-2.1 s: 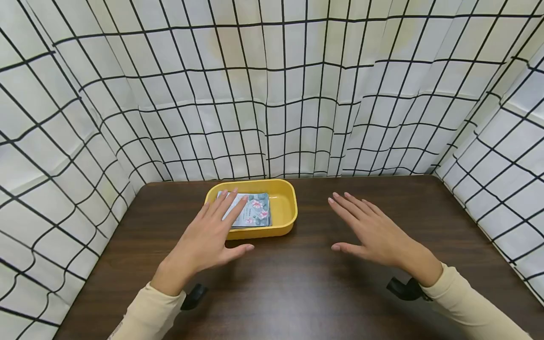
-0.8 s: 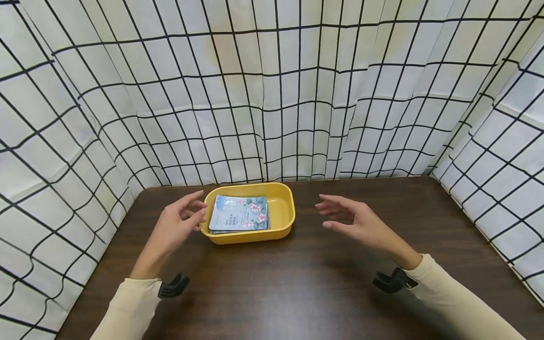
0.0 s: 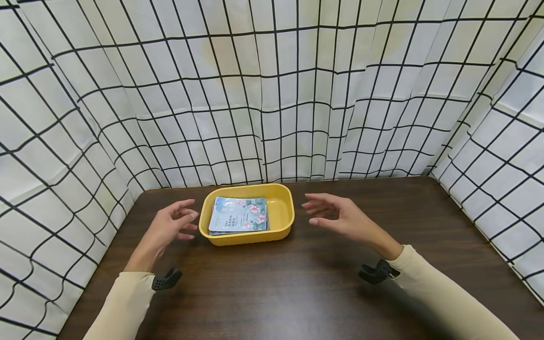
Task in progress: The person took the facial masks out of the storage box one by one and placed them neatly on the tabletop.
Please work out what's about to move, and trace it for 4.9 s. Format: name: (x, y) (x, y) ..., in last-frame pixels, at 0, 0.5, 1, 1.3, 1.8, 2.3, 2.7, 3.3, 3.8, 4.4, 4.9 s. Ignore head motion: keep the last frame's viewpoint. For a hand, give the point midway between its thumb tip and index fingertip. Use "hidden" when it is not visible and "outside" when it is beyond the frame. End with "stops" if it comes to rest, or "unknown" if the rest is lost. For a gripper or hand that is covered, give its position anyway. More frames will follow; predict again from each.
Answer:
right hand: (298, 209) (288, 208) (278, 204) (272, 201) (263, 197) (259, 193) (253, 195) (247, 195) stops

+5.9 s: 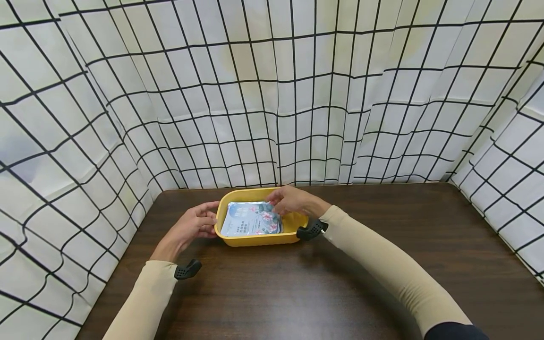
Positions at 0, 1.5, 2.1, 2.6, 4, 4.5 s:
blue floral facial mask packet: (252, 218) (250, 217) (249, 215) (251, 208) (275, 197) (294, 196)
right hand: (259, 206) (254, 214) (252, 210) (255, 200) (282, 190) (300, 189)

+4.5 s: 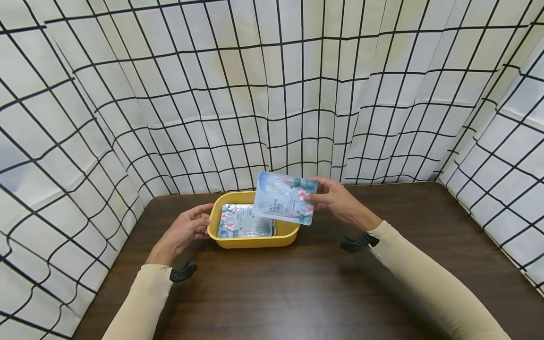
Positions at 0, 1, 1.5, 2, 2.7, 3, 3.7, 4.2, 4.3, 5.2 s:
blue floral facial mask packet: (286, 198) (325, 195) (338, 197) (345, 204) (337, 208) (333, 209) (327, 214) stops
right hand: (292, 191) (328, 190) (344, 190) (349, 194) (341, 196) (340, 196) (335, 195) (336, 191) (336, 191) (325, 190)

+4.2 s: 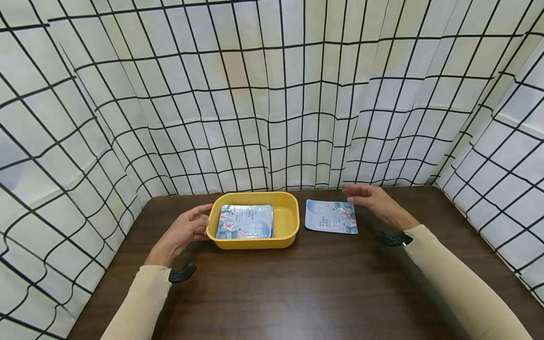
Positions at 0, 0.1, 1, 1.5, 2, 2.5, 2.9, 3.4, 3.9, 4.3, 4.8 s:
right hand: (335, 193) (335, 193) (325, 192) (312, 191) (300, 190) (288, 189) (277, 191) (265, 199) (256, 203) (251, 202) (245, 205)

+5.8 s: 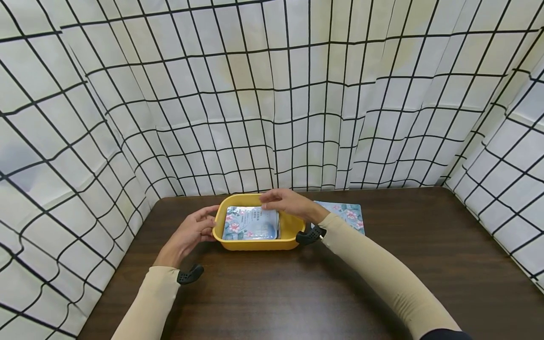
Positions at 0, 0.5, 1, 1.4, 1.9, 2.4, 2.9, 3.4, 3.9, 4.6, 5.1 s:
right hand: (251, 203) (250, 204) (252, 203) (255, 207) (255, 212) (256, 218) (255, 218) (253, 219) (253, 212) (257, 207) (259, 212)

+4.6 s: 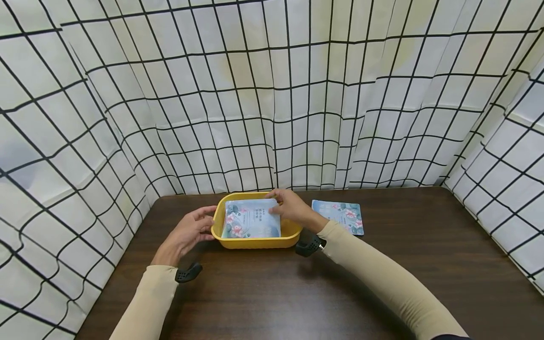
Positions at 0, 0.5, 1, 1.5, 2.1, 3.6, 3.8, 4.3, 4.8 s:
blue floral facial mask packet: (252, 218) (253, 219) (251, 222) (251, 221) (251, 219) (281, 202) (287, 202) (306, 201) (328, 202)
right hand: (257, 206) (259, 211) (257, 213) (256, 218) (255, 210) (287, 191) (293, 191) (313, 190) (334, 192)

